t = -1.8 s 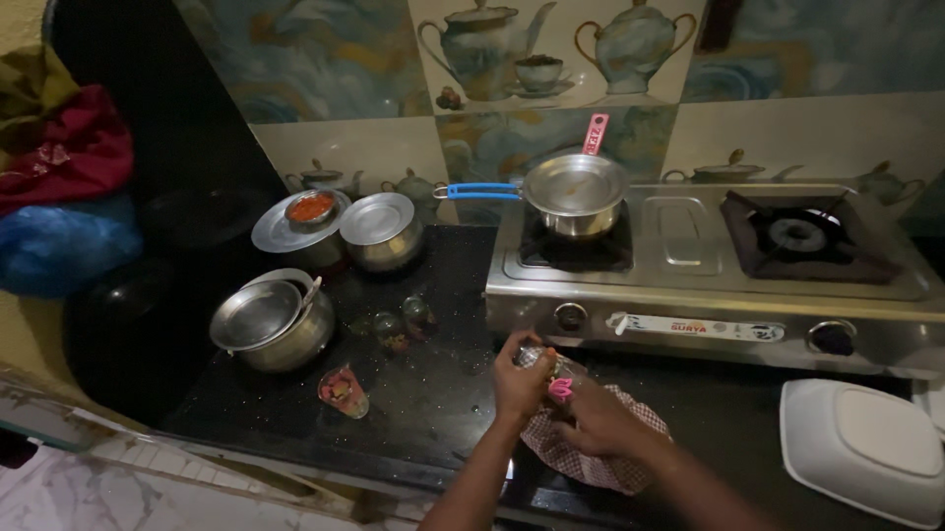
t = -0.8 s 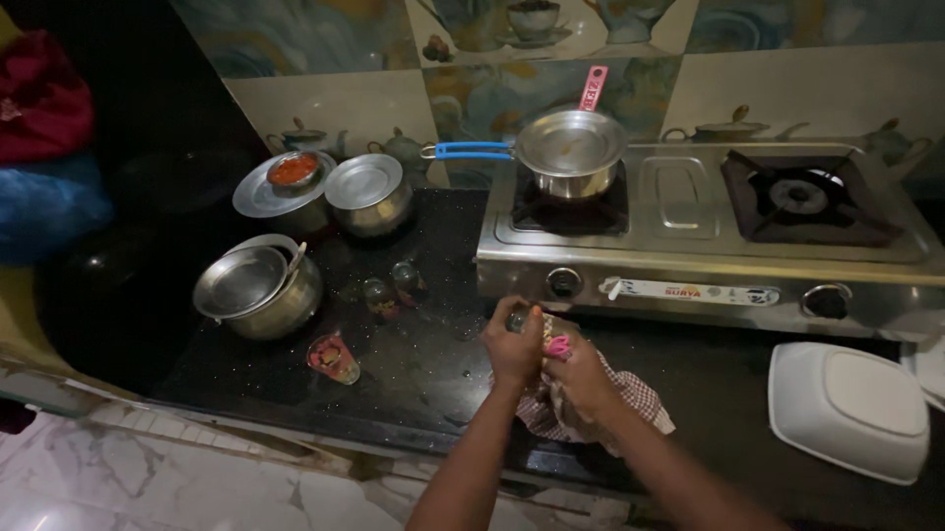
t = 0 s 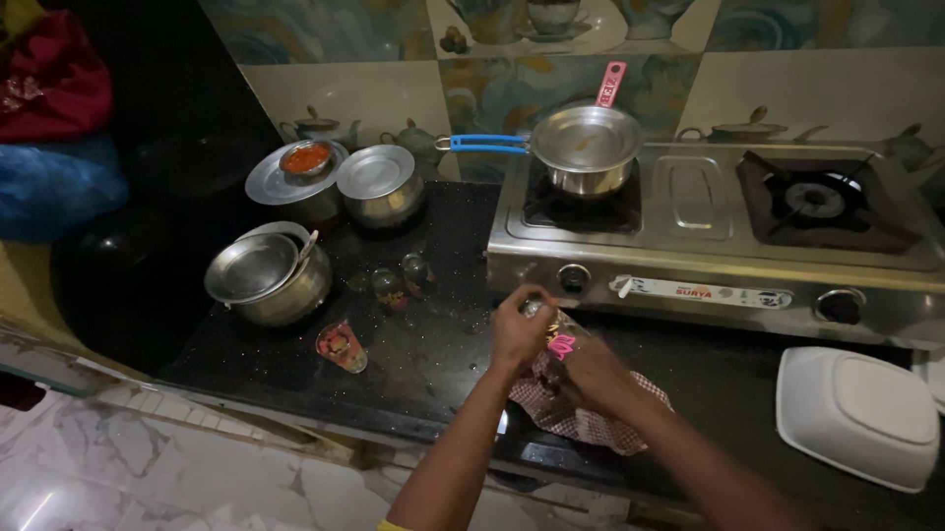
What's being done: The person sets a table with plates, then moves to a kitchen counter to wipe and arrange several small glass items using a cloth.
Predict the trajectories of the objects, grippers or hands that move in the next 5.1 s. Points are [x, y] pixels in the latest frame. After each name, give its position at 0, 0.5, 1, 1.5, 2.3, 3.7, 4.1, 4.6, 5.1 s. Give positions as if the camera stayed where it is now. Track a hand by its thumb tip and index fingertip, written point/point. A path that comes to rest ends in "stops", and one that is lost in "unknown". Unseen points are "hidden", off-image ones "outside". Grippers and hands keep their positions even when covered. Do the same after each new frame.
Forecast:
small glass with pink flower print: [552, 329] [549, 327] [545, 332] [559, 321] [569, 329] [573, 352] [545, 336] [553, 347] [556, 342]
red and white checkered cloth: [591, 406] [596, 404] [591, 376] [602, 385] [611, 398] [607, 394] [615, 383] [614, 392] [618, 390]
left hand: [550, 302]/[547, 300] [539, 303]/[531, 307] [543, 326]/[540, 335] [553, 329]/[568, 326] [550, 329]/[547, 327] [561, 319]/[569, 305] [523, 300]/[550, 301] [522, 315]/[551, 307] [528, 311]/[564, 315]
right hand: [559, 380]/[543, 345] [550, 350]/[557, 332] [585, 318]/[607, 297] [563, 322]/[572, 286] [557, 337]/[562, 320] [599, 306]/[571, 319] [550, 341]/[550, 309] [576, 315]/[547, 326] [564, 330]/[572, 298]

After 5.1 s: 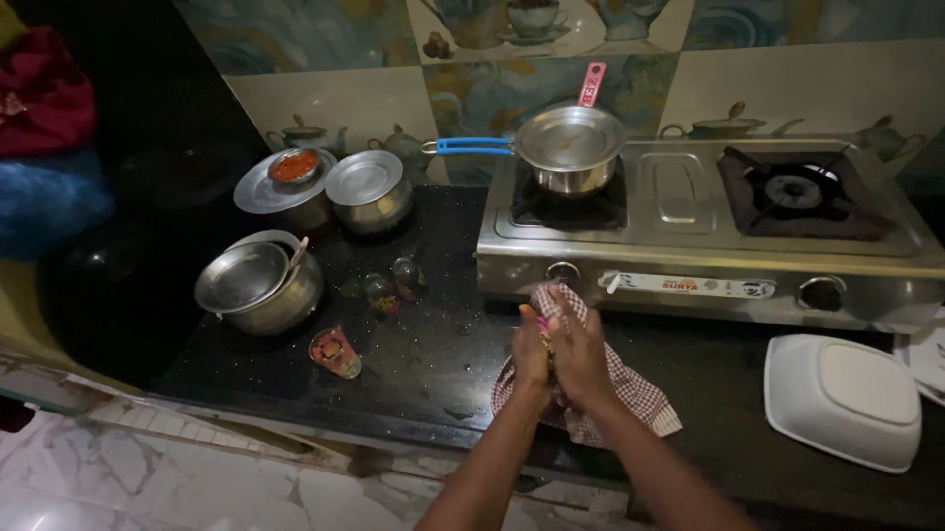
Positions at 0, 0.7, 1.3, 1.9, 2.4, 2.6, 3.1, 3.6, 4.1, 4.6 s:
small glass with pink flower print: [546, 339] [560, 345] [561, 339] [529, 325] [520, 344] [506, 343] [393, 359] [371, 368] [356, 363] [356, 366]
red and white checkered cloth: [608, 383] [609, 398] [609, 392] [580, 376] [563, 396] [574, 393] [586, 384] [580, 384] stops
left hand: [517, 309]/[554, 312] [530, 322]/[547, 297] [593, 356]/[551, 308] [557, 344]/[516, 306] [531, 357]/[515, 325] [523, 359]/[503, 322] [417, 366]/[374, 359] [391, 370]/[332, 367] [374, 368]/[331, 374] [428, 311]/[413, 298]
right hand: [553, 326]/[561, 295] [585, 317]/[559, 339] [588, 328]/[558, 341] [617, 304]/[596, 313] [556, 352]/[539, 339] [545, 355]/[526, 351] [526, 352]/[522, 335] [521, 351]/[520, 338] [522, 352]/[520, 337] [511, 345]/[516, 333]

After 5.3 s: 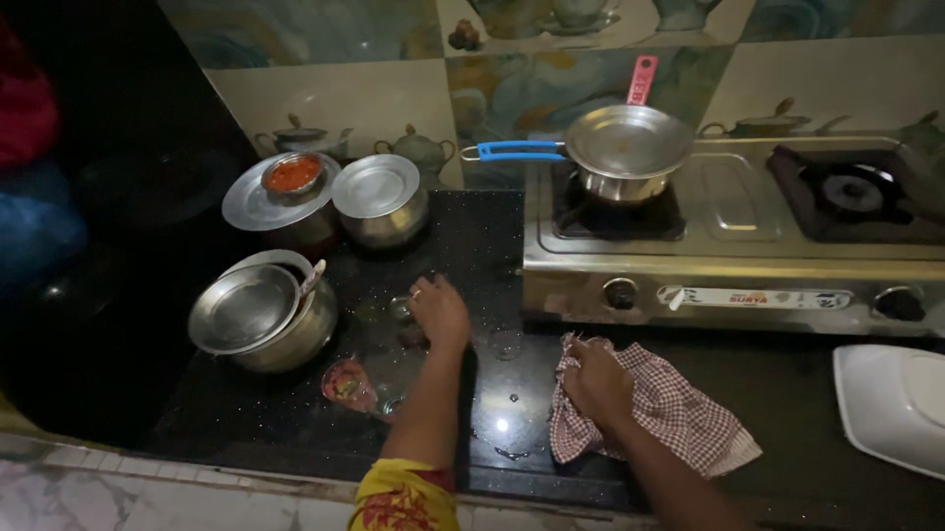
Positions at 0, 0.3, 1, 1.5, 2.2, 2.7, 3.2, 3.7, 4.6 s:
small glass with pink flower print: [434, 295] [460, 304] [566, 328] [633, 351] [641, 335] [638, 347] [609, 369] [635, 358] [627, 358]
red and white checkered cloth: [654, 406] [650, 405] [646, 413] [648, 425] [678, 419] [682, 423] [656, 436] [671, 431] [677, 441]
left hand: [447, 285]/[442, 280] [479, 306]/[454, 283] [534, 310]/[541, 318] [623, 311]/[616, 302] [625, 316]/[616, 316] [621, 326]/[613, 322] [592, 335]/[600, 358] [609, 327]/[602, 325] [598, 324]/[594, 325]
right hand: [574, 368]/[572, 348] [578, 368]/[587, 349] [634, 348]/[630, 335] [630, 406]/[620, 382] [665, 336]/[642, 342] [661, 331]/[642, 343] [645, 408]/[629, 392] [623, 392]/[609, 374] [631, 393]/[620, 368]

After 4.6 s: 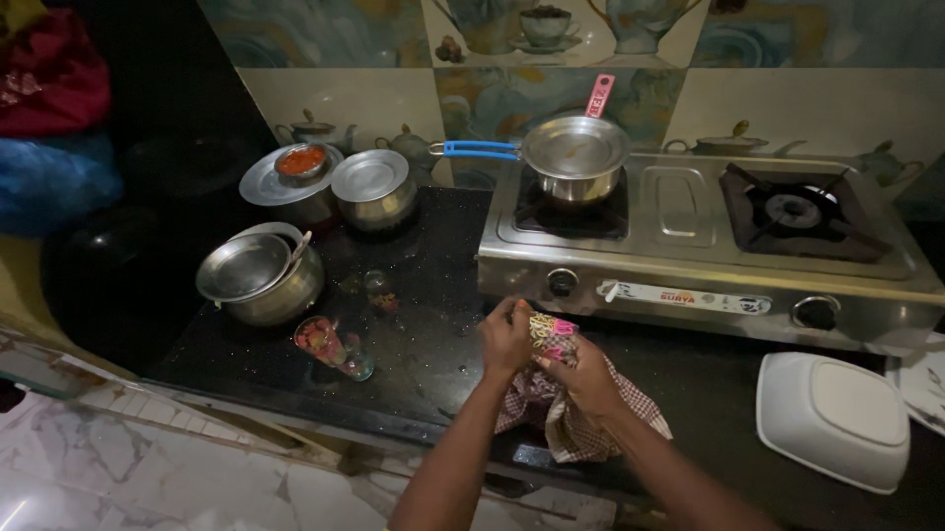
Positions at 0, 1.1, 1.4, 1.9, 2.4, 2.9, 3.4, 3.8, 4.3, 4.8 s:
small glass with pink flower print: [548, 333] [550, 324] [509, 317] [527, 323] [549, 325] [561, 324] [569, 335] [564, 330] [587, 313] [605, 320]
red and white checkered cloth: [580, 409] [582, 402] [574, 384] [584, 379] [586, 390] [588, 377] [595, 383] [583, 386] [580, 382] [578, 381]
left hand: [523, 301]/[525, 304] [522, 300]/[523, 300] [478, 307]/[498, 313] [496, 318]/[518, 312] [555, 330]/[553, 319] [533, 320]/[562, 330] [545, 321]/[573, 335] [546, 316]/[556, 354] [568, 327]/[579, 333] [593, 375]/[584, 373]
right hand: [545, 363]/[543, 342] [551, 355]/[555, 337] [581, 345]/[587, 316] [580, 334]/[603, 315] [570, 315]/[571, 283] [627, 310]/[604, 305] [573, 323]/[559, 301] [567, 323]/[586, 298] [605, 310]/[590, 304] [644, 305]/[608, 300]

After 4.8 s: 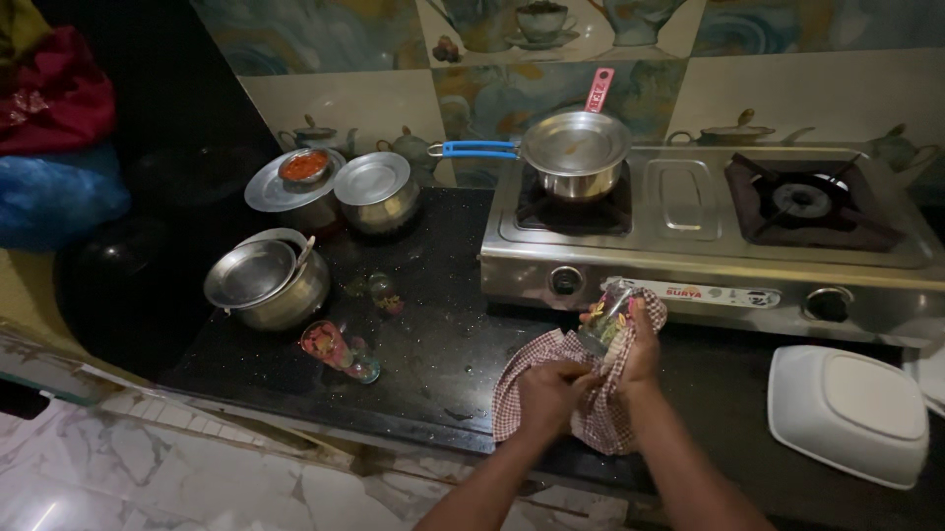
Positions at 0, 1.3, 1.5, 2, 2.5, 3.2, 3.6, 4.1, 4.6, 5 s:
small glass with pink flower print: [605, 316] [538, 337] [525, 344] [535, 344] [536, 330] [532, 332] [556, 348] [540, 337] [545, 328] [519, 332]
red and white checkered cloth: [579, 378] [588, 390] [588, 366] [587, 383] [602, 384] [607, 380] [578, 383] [596, 384] [604, 394] [572, 377]
left hand: [593, 372]/[585, 370] [522, 317]/[545, 317] [499, 318]/[537, 320] [523, 326]/[553, 328] [502, 319]/[547, 316] [505, 313]/[536, 304] [552, 318]/[562, 323] [529, 308]/[528, 303] [580, 331]/[527, 299] [542, 339]/[498, 309]
right hand: [644, 300]/[608, 295] [588, 323]/[618, 300] [585, 312]/[613, 285] [546, 300]/[546, 296] [536, 340]/[536, 318] [555, 339]/[558, 303] [581, 290]/[562, 279] [573, 326]/[546, 329] [568, 336]/[545, 343] [566, 300]/[582, 285]

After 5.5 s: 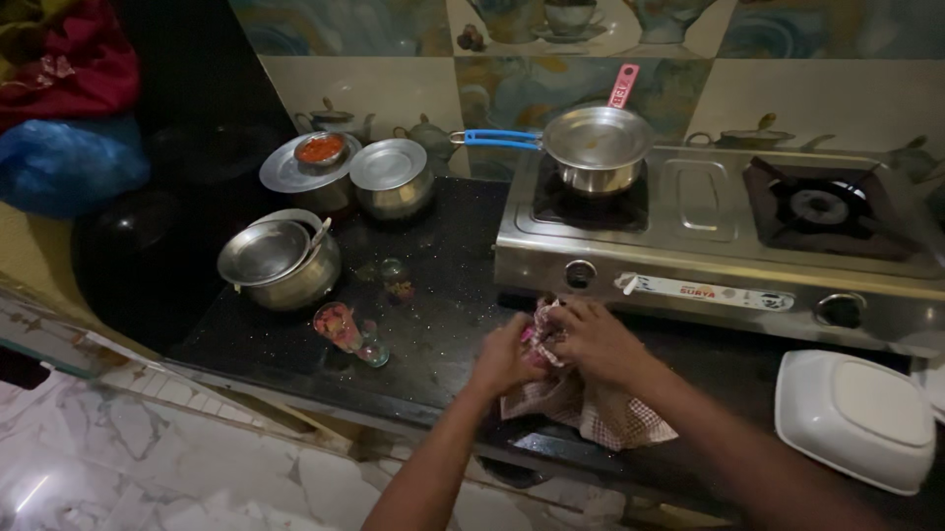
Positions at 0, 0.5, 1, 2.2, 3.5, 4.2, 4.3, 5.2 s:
small glass with pink flower print: [534, 344] [546, 338] [523, 313] [552, 331] [497, 340] [394, 359] [393, 358] [400, 362]
red and white checkered cloth: [591, 395] [590, 390] [586, 370] [611, 370] [596, 381] [591, 384] stops
left hand: [551, 366]/[534, 324] [549, 348]/[554, 318] [544, 306]/[530, 293] [533, 297]/[567, 308] [525, 351]/[481, 320] [419, 365]/[376, 345] [417, 367]/[376, 346] [411, 289]/[388, 270]
right hand: [557, 361]/[539, 351] [543, 370]/[537, 315] [592, 309]/[592, 296] [560, 313]/[559, 298] [551, 319]/[554, 319] [520, 331]/[537, 335] [521, 331]/[538, 337] [516, 332]/[533, 322]

